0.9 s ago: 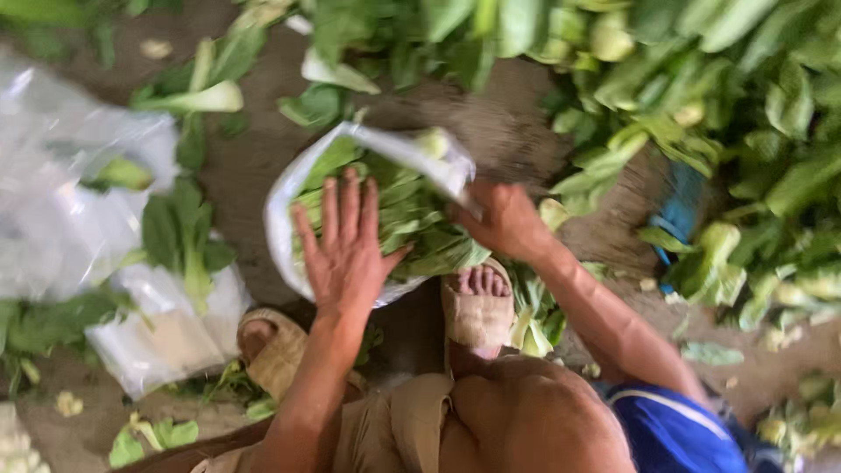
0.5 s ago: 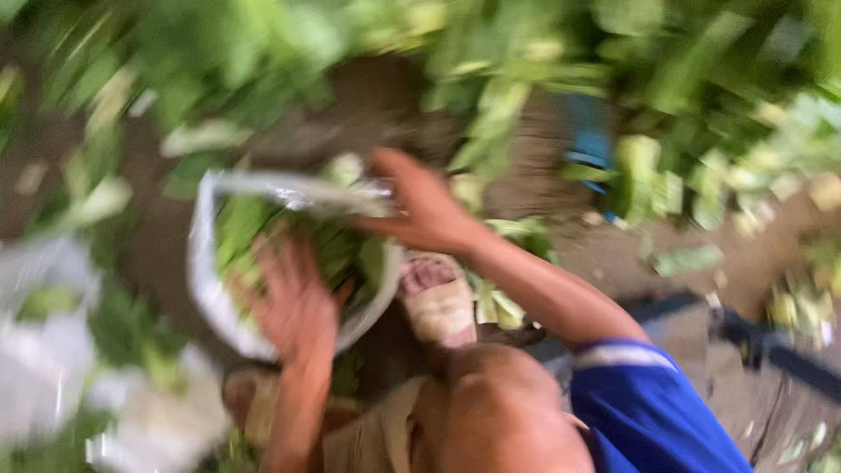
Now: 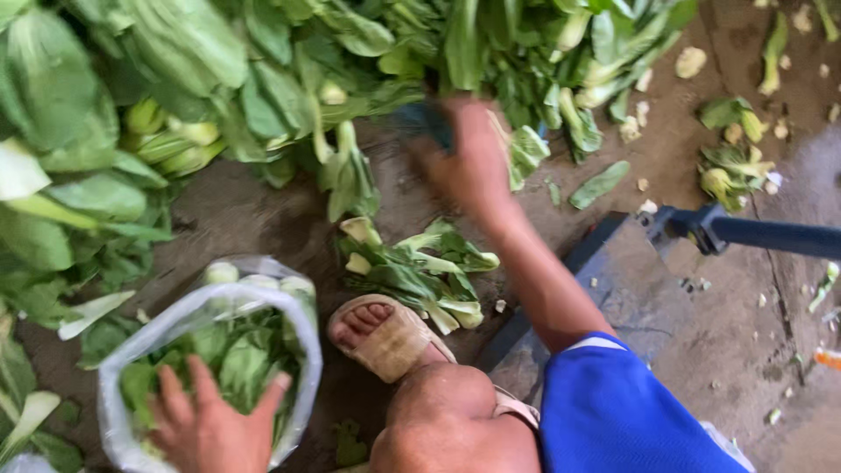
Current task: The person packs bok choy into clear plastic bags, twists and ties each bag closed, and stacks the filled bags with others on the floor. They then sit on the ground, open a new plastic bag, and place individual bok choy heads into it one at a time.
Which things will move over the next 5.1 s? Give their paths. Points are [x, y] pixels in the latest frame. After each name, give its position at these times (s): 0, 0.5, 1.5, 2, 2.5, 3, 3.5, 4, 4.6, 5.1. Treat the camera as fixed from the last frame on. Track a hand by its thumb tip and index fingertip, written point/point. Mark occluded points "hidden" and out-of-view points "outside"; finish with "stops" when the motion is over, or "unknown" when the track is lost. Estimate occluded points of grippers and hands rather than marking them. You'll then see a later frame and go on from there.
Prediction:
clear plastic bag of bok choy: [210, 368] [192, 353] stops
bunch of bok choy heads: hidden [361, 252] [338, 272] [301, 264] [372, 193] [343, 268] [300, 274] [293, 277] [342, 199] [263, 233]
left hand: [288, 371]/[201, 342] [392, 247]/[375, 224] [373, 284]/[347, 220] [342, 258]/[300, 209] [423, 218]/[356, 152] [384, 294]/[376, 253] [336, 293]/[316, 254] [341, 281]/[320, 247] [381, 225]/[354, 185] [330, 246]/[306, 211]
right hand: [414, 158]/[431, 119] [548, 67]/[566, 34] outside outside [420, 221]/[383, 121] [457, 44]/outside outside unknown

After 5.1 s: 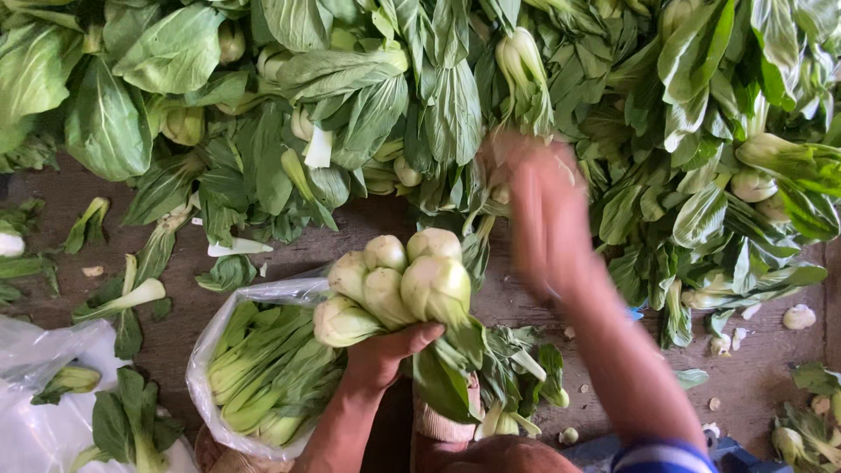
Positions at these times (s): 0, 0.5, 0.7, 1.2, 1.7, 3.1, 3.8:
clear plastic bag of bok choy: [267, 368] [267, 368] [267, 368] [267, 368] hidden [305, 348] [311, 347]
bunch of bok choy heads: [394, 292] [374, 300] [356, 304] [420, 300] [284, 318] [336, 354] [302, 351]
left hand: [440, 333]/[432, 292] [405, 339]/[400, 303] [392, 332]/[409, 311] [444, 334]/[448, 299] [323, 352]/[316, 309] [344, 303]/[331, 293] [374, 337]/[352, 298]
right hand: [520, 169]/[498, 147] [520, 26]/outside [578, 82]/[620, 41] [494, 287]/[488, 232] [390, 279]/[384, 251] [341, 285]/[351, 283] [360, 289]/[363, 280]

